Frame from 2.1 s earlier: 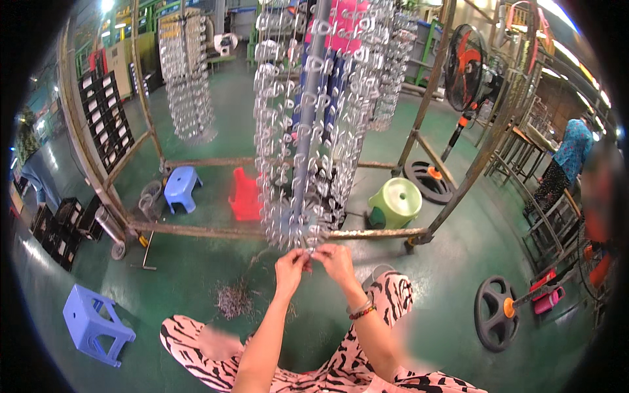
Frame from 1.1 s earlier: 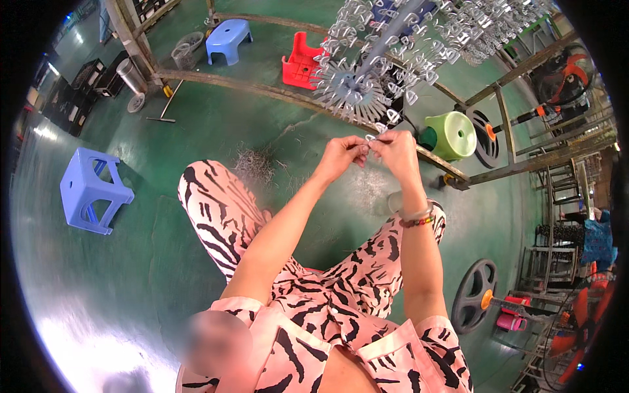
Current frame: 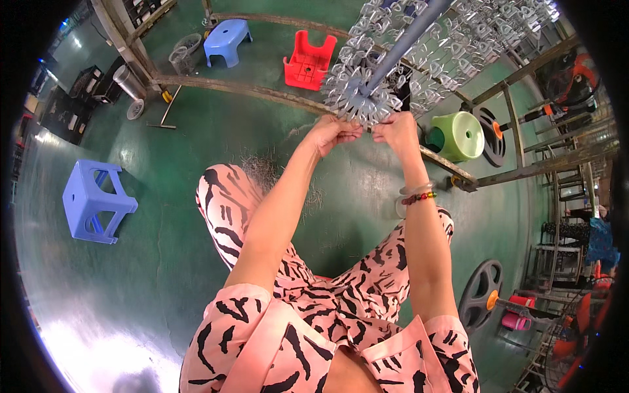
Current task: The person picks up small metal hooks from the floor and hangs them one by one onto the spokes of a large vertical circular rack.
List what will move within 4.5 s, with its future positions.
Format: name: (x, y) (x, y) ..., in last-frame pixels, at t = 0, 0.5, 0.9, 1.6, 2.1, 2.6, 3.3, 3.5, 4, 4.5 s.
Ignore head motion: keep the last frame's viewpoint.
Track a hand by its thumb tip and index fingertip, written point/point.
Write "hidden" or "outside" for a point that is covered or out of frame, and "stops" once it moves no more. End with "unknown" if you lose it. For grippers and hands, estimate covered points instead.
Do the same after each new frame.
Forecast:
vertical circular spoked rack: (395, 57) (396, 57) (396, 60) (395, 47) (397, 50) (407, 46) (408, 42) (402, 49) (400, 43) (394, 50)
left hand: (355, 122)/(360, 123) (357, 125)/(362, 125) (359, 126)/(363, 126) (354, 124)/(357, 123) (349, 121)/(352, 115) (350, 121)/(354, 115) (351, 117)/(355, 113) (351, 116)/(354, 111) (344, 113)/(346, 110) (344, 110)/(347, 108)
right hand: (374, 125)/(377, 125) (372, 124)/(376, 125) (375, 124)/(378, 126) (371, 127)/(374, 125) (393, 151)/(399, 146) (394, 129)/(402, 125) (386, 116)/(389, 120) (383, 122)/(385, 125) (380, 126)/(381, 127) (372, 120)/(374, 121)

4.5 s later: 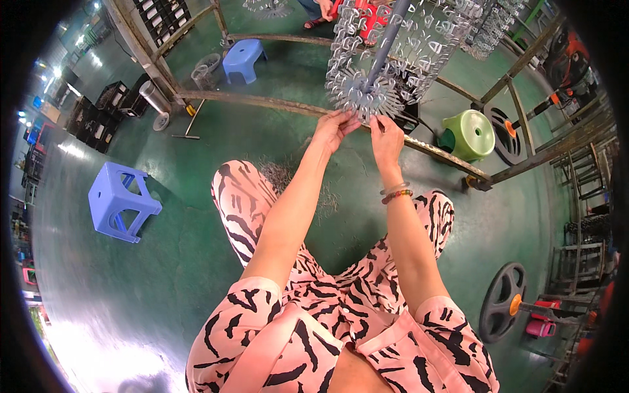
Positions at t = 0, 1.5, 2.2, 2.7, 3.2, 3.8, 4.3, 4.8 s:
vertical circular spoked rack: (385, 51) (377, 124) stops
silver D-shaped metal hook: hidden hidden (383, 128) (389, 132) (390, 162) (402, 183) (399, 190) (379, 193)
left hand: (349, 112)/(352, 111) (380, 135)/(378, 129) (372, 137)/(377, 133) (376, 143)/(380, 138) (390, 162)/(391, 159) (332, 235)/(330, 235) (323, 214)/(320, 214) (310, 205)/(308, 203)
right hand: (373, 117)/(376, 119) (383, 144)/(387, 139) (391, 133)/(394, 133) (396, 133)/(400, 129) (393, 168)/(401, 153) (408, 183)/(408, 180) (404, 193)/(404, 187) (386, 194)/(386, 190)

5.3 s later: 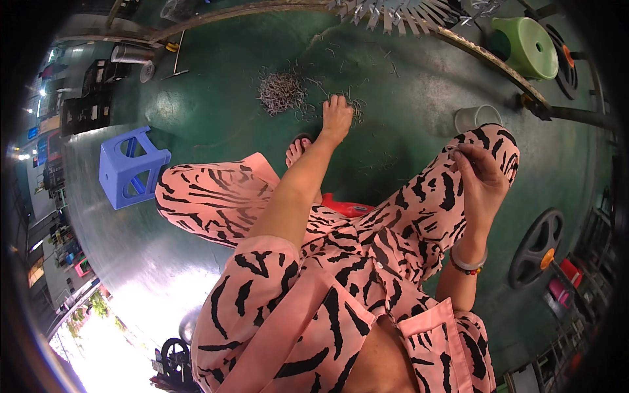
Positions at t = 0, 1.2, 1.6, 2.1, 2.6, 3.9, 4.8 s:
silver D-shaped metal hook: (452, 149) (421, 98) (424, 97) outside hidden hidden hidden
silver D-shaped metal hook: hidden hidden hidden hidden hidden (458, 58) (441, 37)
small thin wire hooks: (338, 97) (414, 92) (417, 84) (427, 79) (425, 69) (457, 42) (432, 45)
left hand: (346, 115)/(348, 113) (415, 98)/(410, 91) (414, 90)/(414, 86) (421, 85)/(420, 82) (419, 72)/(417, 69) (456, 48)/(459, 47) (433, 48)/(434, 45)
right hand: (459, 153)/(461, 145) (433, 105)/(432, 95) (441, 103)/(438, 91) (481, 8)/outside outside (475, 55)/(468, 35) (455, 37)/(451, 27)

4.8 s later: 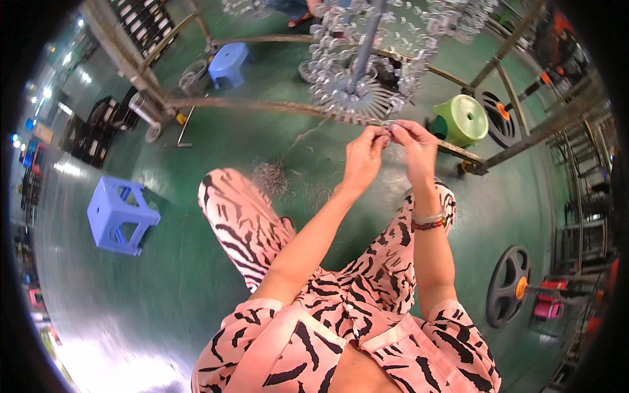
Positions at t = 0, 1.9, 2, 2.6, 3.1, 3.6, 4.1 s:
silver D-shaped metal hook: (388, 128) (398, 117) (398, 116) (385, 98) (376, 105) (385, 120) (390, 129)
left hand: (384, 135)/(384, 133) (291, 149)/(286, 151) (295, 150)/(288, 152) (302, 147)/(300, 144) (370, 117)/(372, 116) (380, 124)/(382, 124) (386, 133)/(389, 133)
right hand: (396, 126)/(394, 121) (396, 124)/(401, 120) (396, 122)/(401, 118) (383, 102)/(387, 98) (381, 107)/(382, 106) (391, 122)/(390, 119) (395, 128)/(395, 126)

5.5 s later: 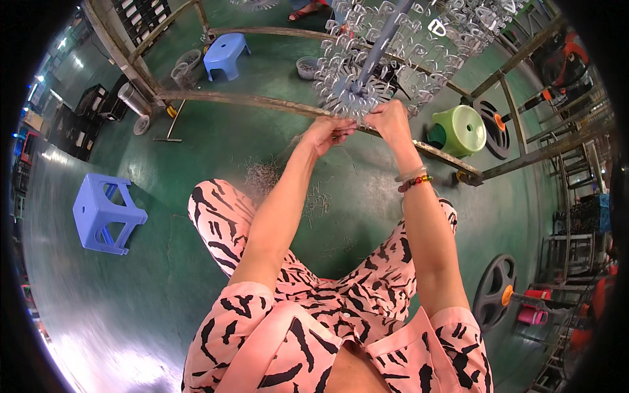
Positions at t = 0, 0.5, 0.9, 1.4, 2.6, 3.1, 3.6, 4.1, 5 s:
vertical circular spoked rack: (378, 51) (382, 46) (384, 47) (382, 43) (383, 62) (358, 101) (379, 60) stops
silver D-shaped metal hook: hidden hidden hidden hidden (389, 124) (376, 120) (383, 116) (382, 112) (379, 132)
left hand: (349, 120)/(353, 123) (352, 120)/(355, 122) (355, 122)/(358, 123) (350, 122)/(354, 123) (348, 121)/(351, 114) (344, 115)/(347, 111) (298, 167)/(297, 164) (296, 199)/(297, 195) (373, 137)/(374, 134)
right hand: (368, 117)/(373, 117) (368, 120)/(374, 118) (367, 121)/(373, 120) (368, 124)/(372, 123) (392, 129)/(387, 116) (379, 122)/(379, 120) (384, 120)/(386, 120) (381, 114)/(383, 114) (384, 137)/(386, 136)

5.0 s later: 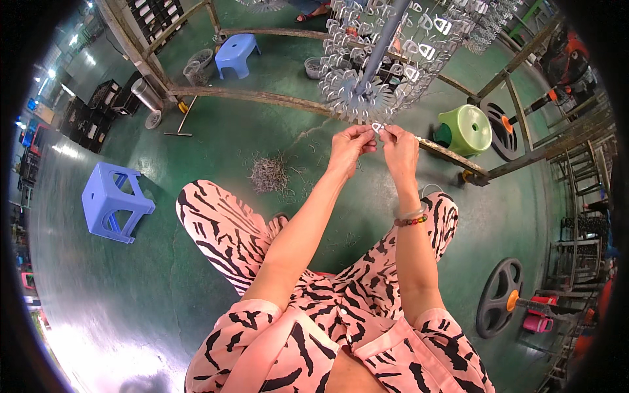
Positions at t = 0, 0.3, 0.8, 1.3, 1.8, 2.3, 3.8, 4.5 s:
vertical circular spoked rack: (379, 54) (379, 54) (379, 54) (379, 54) (364, 46) (366, 51) (367, 54) (381, 34)
silver D-shaped metal hook: (377, 127) (382, 131) (381, 140) (367, 114) (366, 110) (364, 113) (365, 115) hidden
left hand: (372, 131)/(373, 129) (376, 137)/(377, 135) (376, 150)/(376, 147) (336, 113)/(342, 114) (347, 110)/(351, 112) (350, 112)/(354, 113) (351, 118)/(354, 118) (347, 115)/(351, 111)
right hand: (383, 131)/(385, 130) (388, 135)/(389, 134) (386, 143)/(389, 142) (364, 121)/(367, 122) (365, 110)/(367, 113) (365, 111)/(368, 114) (367, 113)/(369, 117) (385, 94)/(392, 85)

